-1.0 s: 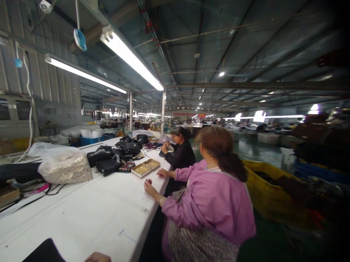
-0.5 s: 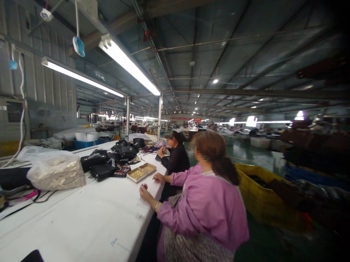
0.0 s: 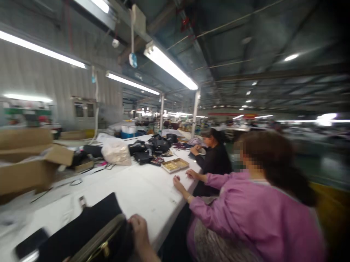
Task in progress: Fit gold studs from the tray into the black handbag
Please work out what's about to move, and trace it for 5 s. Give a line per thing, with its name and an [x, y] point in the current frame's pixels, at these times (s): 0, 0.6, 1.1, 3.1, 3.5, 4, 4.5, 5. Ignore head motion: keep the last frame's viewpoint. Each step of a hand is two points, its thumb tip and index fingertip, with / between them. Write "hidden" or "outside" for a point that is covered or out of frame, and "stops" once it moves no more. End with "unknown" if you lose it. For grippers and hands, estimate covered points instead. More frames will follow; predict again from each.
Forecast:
black handbag with gold clasp: [90, 237] [90, 251] hidden hidden [75, 252] [82, 247] [84, 247] [82, 245]
left hand: [94, 238]/[90, 228] outside unknown
right hand: [138, 203]/[137, 207] [124, 219]/[123, 224] outside unknown

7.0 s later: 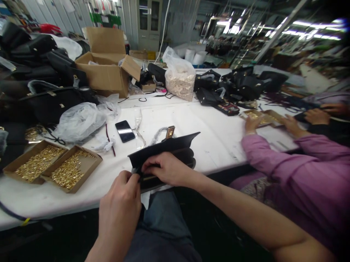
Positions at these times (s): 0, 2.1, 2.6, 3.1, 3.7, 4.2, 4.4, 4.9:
black handbag with gold clasp: [164, 160] [160, 171] [160, 170] [160, 170] [160, 169] [162, 166] [164, 168] [172, 166]
left hand: [134, 182]/[138, 181] [138, 192]/[139, 187] [138, 192]/[136, 186] [139, 190]/[136, 184] [137, 189]/[135, 182] [139, 189]/[137, 184] [137, 186]/[139, 181] [138, 176]/[140, 173]

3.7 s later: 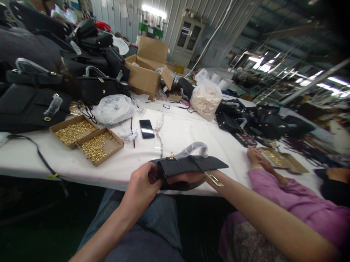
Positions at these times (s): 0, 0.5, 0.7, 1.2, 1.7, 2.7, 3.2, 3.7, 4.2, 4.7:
black handbag with gold clasp: [184, 170] [185, 169] [187, 171] [193, 171] stops
left hand: [158, 181]/[159, 174] [161, 181]/[160, 176] [160, 179]/[161, 175] [162, 170]/[162, 169] [165, 169]/[163, 167] [168, 169]/[165, 166] [165, 169]/[169, 165] [165, 170]/[169, 167] stops

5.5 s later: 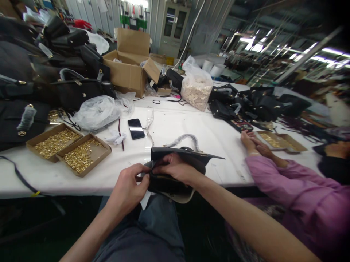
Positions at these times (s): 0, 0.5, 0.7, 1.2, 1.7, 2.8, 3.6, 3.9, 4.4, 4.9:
black handbag with gold clasp: [177, 172] [174, 169] [174, 170] [172, 171] [170, 175] [168, 172] [178, 171] stops
left hand: [148, 175]/[153, 173] [146, 174]/[153, 171] [146, 174]/[152, 170] [145, 175]/[150, 174] [147, 182]/[149, 175] [145, 183]/[145, 170] [147, 171]/[150, 175] [149, 170]/[146, 177] [149, 166]/[145, 170] [148, 163]/[147, 168]
right hand: [152, 171]/[152, 170] [157, 178]/[148, 171] [155, 182]/[149, 172] [153, 175]/[150, 168] [153, 175]/[149, 168] [152, 170]/[149, 167] [155, 169]/[147, 161] [156, 168]/[150, 159] [156, 165]/[151, 158] [157, 162]/[150, 156]

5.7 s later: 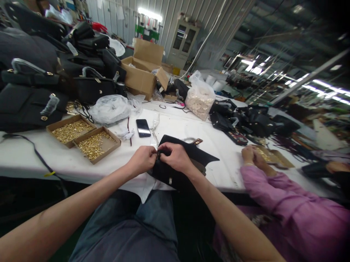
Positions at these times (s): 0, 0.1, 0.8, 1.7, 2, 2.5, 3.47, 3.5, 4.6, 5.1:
black handbag with gold clasp: [180, 165] [179, 165] [176, 161] [174, 162] [174, 162] [175, 160] [174, 160] stops
left hand: [156, 155]/[156, 160] [155, 155]/[157, 158] [152, 155]/[155, 153] [155, 154]/[155, 160] [156, 156]/[156, 159] [155, 156]/[157, 158] [155, 155]/[157, 156] [156, 155]/[157, 156] [158, 155]/[156, 157] [156, 158]/[155, 160]

